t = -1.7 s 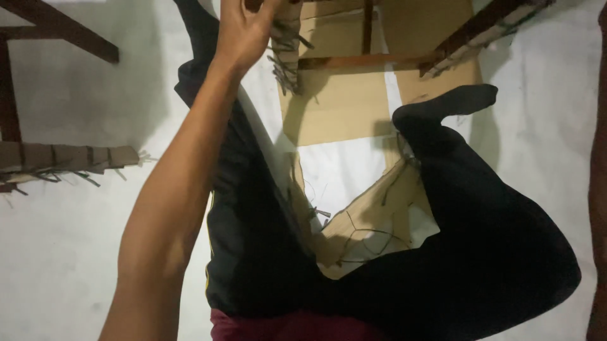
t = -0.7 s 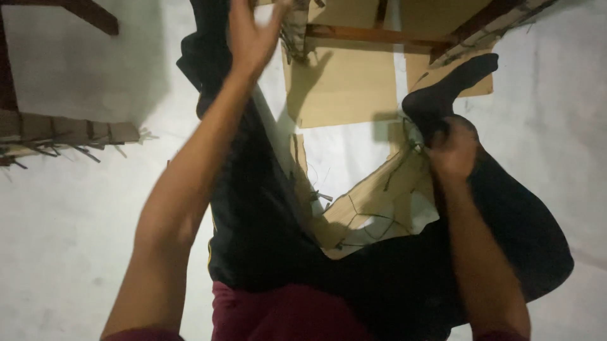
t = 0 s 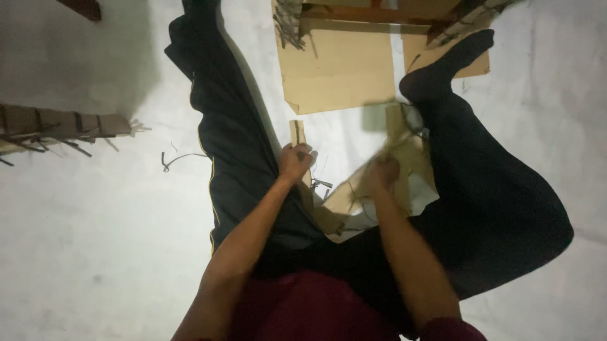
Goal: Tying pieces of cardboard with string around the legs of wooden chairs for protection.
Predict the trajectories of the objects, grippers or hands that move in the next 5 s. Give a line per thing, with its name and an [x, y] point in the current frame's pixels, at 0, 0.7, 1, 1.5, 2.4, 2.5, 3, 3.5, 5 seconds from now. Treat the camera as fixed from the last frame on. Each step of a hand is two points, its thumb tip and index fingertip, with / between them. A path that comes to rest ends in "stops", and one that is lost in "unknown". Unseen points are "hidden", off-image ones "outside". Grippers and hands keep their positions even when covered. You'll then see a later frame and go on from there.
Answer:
wide corrugated cardboard strip: [358, 188] [365, 159] [368, 159] [360, 147] [348, 144] stops
folded cardboard strip: [398, 156] [398, 156] [398, 156] [398, 156] [398, 156] [398, 156] [398, 156] [398, 156] [394, 144]
single dark string: hidden [396, 106] [396, 106] [396, 106] [385, 96] [395, 97] [341, 131] [304, 136] hidden
left hand: [311, 153]/[309, 148] [308, 158]/[308, 155] [310, 158]/[309, 153] [313, 159]/[309, 153] [309, 163]/[309, 157] [311, 163]/[310, 157] [316, 153]/[314, 151] [310, 149]/[313, 153] [309, 136]/[311, 140]
right hand: [372, 154]/[378, 150] [380, 134]/[388, 125] [387, 134]/[397, 127] [360, 144]/[360, 139] [376, 124]/[381, 114] [379, 126]/[378, 122] [329, 143]/[327, 138] [316, 155]/[319, 148] [391, 155]/[404, 162]

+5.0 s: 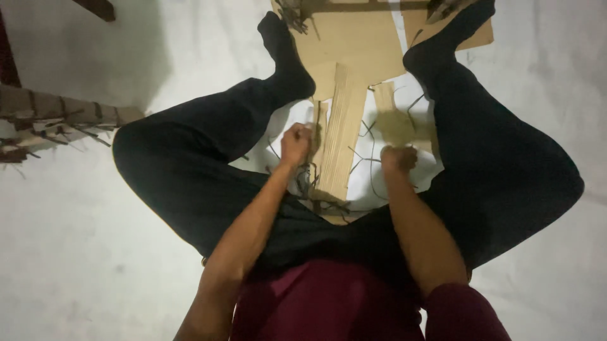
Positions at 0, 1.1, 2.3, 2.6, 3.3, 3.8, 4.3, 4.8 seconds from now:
folded cardboard strip: [392, 133] [337, 114] [278, 106] [287, 114] [322, 101] [321, 139] [368, 130] [385, 158]
bunch of dark strings: [303, 152] [313, 149] [284, 175] [287, 176] [288, 169] [297, 173] [295, 155] [301, 167]
left hand: [304, 128]/[307, 133] [317, 141]/[320, 145] [271, 115]/[271, 113] [270, 118]/[273, 116] [277, 109]/[279, 116] [310, 135]/[309, 134] [308, 145]/[299, 139] [312, 165]/[306, 159]
right hand: [392, 146]/[406, 152] [347, 141]/[349, 138] [376, 142]/[383, 136] [356, 145]/[358, 149] [399, 125]/[402, 121] [332, 140]/[332, 133] [387, 129]/[389, 128] [345, 143]/[343, 137]

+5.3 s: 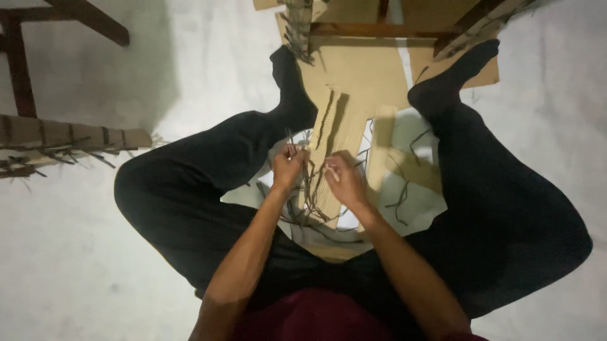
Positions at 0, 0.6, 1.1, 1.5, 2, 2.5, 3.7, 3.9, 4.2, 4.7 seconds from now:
narrow notched cardboard strip: [320, 142] [391, 119] [409, 100] [417, 101] [338, 109] [381, 57] [392, 28] [395, 27] [396, 25] hidden
bunch of dark strings: [296, 163] [308, 171] [303, 199] [303, 199] [303, 199] [303, 199] [303, 199] [303, 199] [303, 199] [299, 174]
left hand: [303, 151]/[295, 158] [314, 165]/[306, 166] [364, 167]/[353, 143] [344, 199]/[344, 189] [315, 72]/[313, 76] [356, 33]/[349, 50] [329, 58]/[326, 67] [348, 66]/[348, 37] [346, 67]/[350, 36] [303, 159]/[296, 152]
right hand: [326, 169]/[328, 159] [374, 140]/[376, 138] [365, 134]/[362, 128] [370, 130]/[368, 126] [373, 145]/[370, 139] [429, 108]/[431, 99] [446, 31]/[448, 26] [438, 34]/[445, 34] [439, 44]/[442, 35] [374, 127]/[377, 128]

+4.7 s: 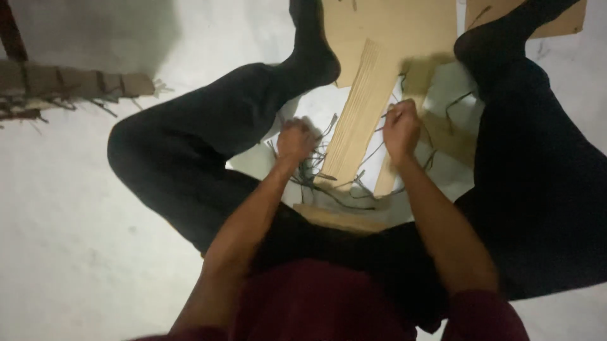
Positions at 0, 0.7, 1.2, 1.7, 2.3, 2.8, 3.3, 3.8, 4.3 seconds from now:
wide corrugated cardboard strip: [360, 116] [381, 89] [469, 64] [414, 120] [395, 132] [389, 126] stops
bunch of dark strings: [309, 156] [318, 159] [332, 152] [325, 151] [333, 137] [334, 140] [327, 136] [322, 137] [320, 135]
left hand: [314, 138]/[308, 131] [327, 150]/[322, 140] [343, 173]/[324, 138] [317, 158]/[316, 152] [334, 148]/[330, 143] [329, 140]/[330, 142] [321, 133]/[324, 133] [322, 141]/[322, 145] [322, 143]/[320, 145]
right hand: [395, 109]/[397, 111] [379, 119]/[385, 110] [438, 105]/[444, 90] [415, 132]/[417, 132] [399, 142]/[407, 143] [341, 145]/[341, 143] [354, 137]/[352, 139] [470, 107]/[472, 101] [480, 109]/[483, 107]

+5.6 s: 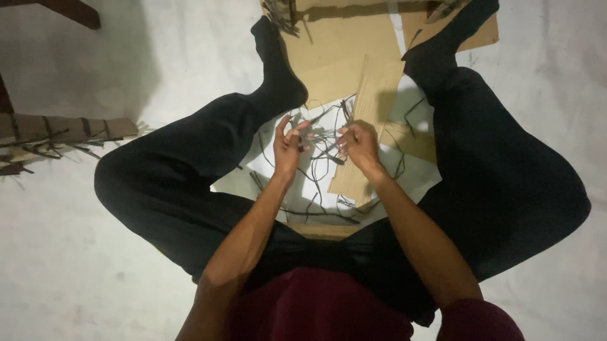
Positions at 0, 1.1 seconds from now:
bunch of dark strings: [321, 140] [328, 130]
left hand: [298, 131]/[290, 116] [326, 104]/[332, 107]

